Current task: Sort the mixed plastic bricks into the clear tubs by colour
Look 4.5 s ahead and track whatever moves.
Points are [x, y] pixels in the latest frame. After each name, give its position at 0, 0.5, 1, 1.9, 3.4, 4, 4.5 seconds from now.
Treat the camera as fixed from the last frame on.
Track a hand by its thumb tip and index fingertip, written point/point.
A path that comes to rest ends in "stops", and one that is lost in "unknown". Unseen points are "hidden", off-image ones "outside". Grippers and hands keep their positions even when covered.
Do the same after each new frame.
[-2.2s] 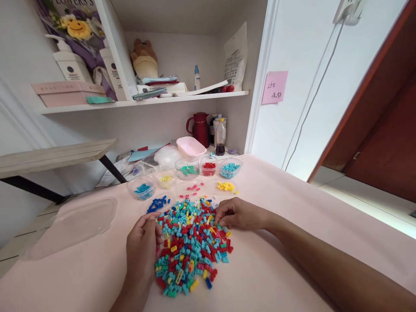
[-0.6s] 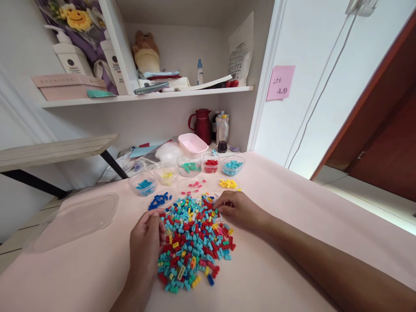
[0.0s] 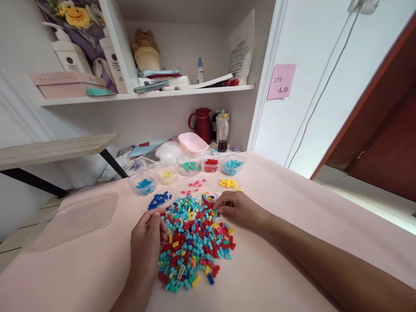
small turquoise brick: hidden hidden hidden [215, 214] [212, 199] hidden hidden
left hand: [163, 213]/[165, 212] [166, 214]/[168, 213] [166, 214]/[169, 213] [167, 217]/[170, 214] [140, 216]/[144, 210] [138, 216]/[145, 215] [142, 214]/[147, 211]
right hand: [220, 210]/[214, 210] [218, 214]/[215, 213] [218, 214]/[215, 215] [218, 214]/[214, 213] [219, 204]/[214, 206] [193, 150]/[191, 146] [216, 180]/[215, 184]

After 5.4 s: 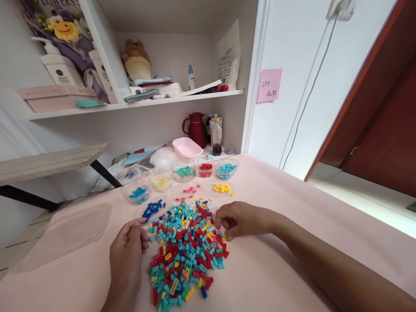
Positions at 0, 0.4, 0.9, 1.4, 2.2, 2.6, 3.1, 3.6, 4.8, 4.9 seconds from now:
left hand: [143, 223]/[145, 219] [143, 223]/[145, 219] [143, 223]/[145, 219] [144, 223]/[146, 219] [159, 224]/[160, 222] [159, 225]/[161, 222] [160, 225]/[161, 222] [160, 225]/[163, 222] stops
right hand: [232, 239]/[221, 233] [228, 236]/[223, 233] [229, 234]/[225, 233] [228, 226]/[226, 226] [233, 230]/[226, 226] [234, 232]/[227, 230] [226, 228]/[223, 228] [218, 222]/[217, 220] [220, 228]/[215, 225] [220, 228]/[215, 226]

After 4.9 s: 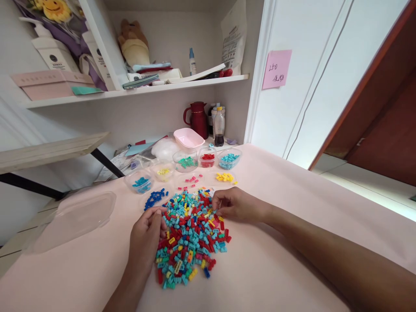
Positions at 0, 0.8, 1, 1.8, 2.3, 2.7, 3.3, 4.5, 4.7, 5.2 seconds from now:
left hand: [164, 211]/[166, 211] [169, 212]/[171, 210] [170, 213]/[172, 209] [170, 214]/[173, 210] [170, 215]/[173, 210] [171, 215]/[174, 212] [171, 215]/[174, 211] [131, 219]/[131, 214] [127, 218]/[127, 215] [133, 218]/[132, 215]
right hand: [222, 214]/[217, 212] [222, 215]/[215, 214] [222, 215]/[215, 213] [222, 216]/[215, 213] [221, 216]/[213, 212] [219, 215]/[208, 210] [220, 216]/[208, 210] [214, 211]/[210, 213] [213, 209]/[210, 211] [215, 200]/[213, 202]

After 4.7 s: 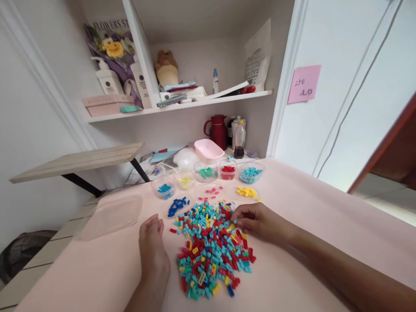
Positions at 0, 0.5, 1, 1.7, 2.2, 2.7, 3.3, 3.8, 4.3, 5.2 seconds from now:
left hand: [157, 220]/[157, 217] [162, 221]/[161, 218] [160, 220]/[160, 215] [163, 220]/[162, 213] [165, 220]/[164, 213] [166, 220]/[165, 213] [166, 220]/[166, 213] stops
right hand: [237, 223]/[234, 225] [240, 214]/[237, 216] [258, 159]/[253, 155] [258, 231]/[254, 228] [268, 267]/[252, 243] [248, 239]/[249, 239] [252, 238]/[248, 236] [260, 262]/[246, 249] [250, 239]/[246, 237] [248, 231]/[243, 234]

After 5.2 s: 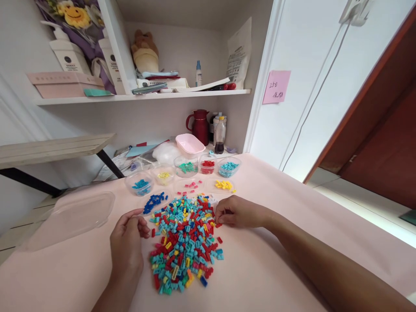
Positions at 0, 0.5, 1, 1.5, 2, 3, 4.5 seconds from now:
left hand: [142, 218]/[142, 211] [143, 218]/[144, 211] [148, 218]/[150, 212] [153, 219]/[156, 213] [153, 218]/[156, 213] [147, 216]/[152, 214] [151, 217]/[153, 212]
right hand: [222, 222]/[218, 226] [225, 237]/[219, 234] [227, 248]/[221, 241] [228, 254]/[221, 243] [227, 247]/[222, 243] [212, 154]/[211, 148] [225, 218]/[221, 221]

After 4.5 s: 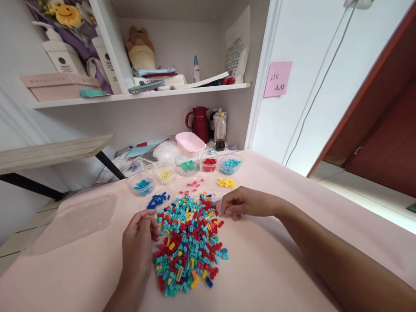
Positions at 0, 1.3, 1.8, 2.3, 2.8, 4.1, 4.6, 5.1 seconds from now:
red brick: [220, 224] [223, 225] [221, 199] hidden hidden hidden hidden hidden
left hand: [153, 218]/[155, 212] [154, 217]/[157, 213] [152, 218]/[155, 214] [153, 217]/[157, 213] [155, 217]/[159, 214] [161, 217]/[164, 213] [163, 216]/[165, 213] [164, 217]/[168, 215]
right hand: [229, 216]/[225, 219] [230, 224]/[224, 226] [226, 200]/[223, 200] [216, 151]/[216, 151] [224, 241]/[216, 238] [233, 228]/[227, 230] [240, 237]/[228, 237] outside/[205, 311]

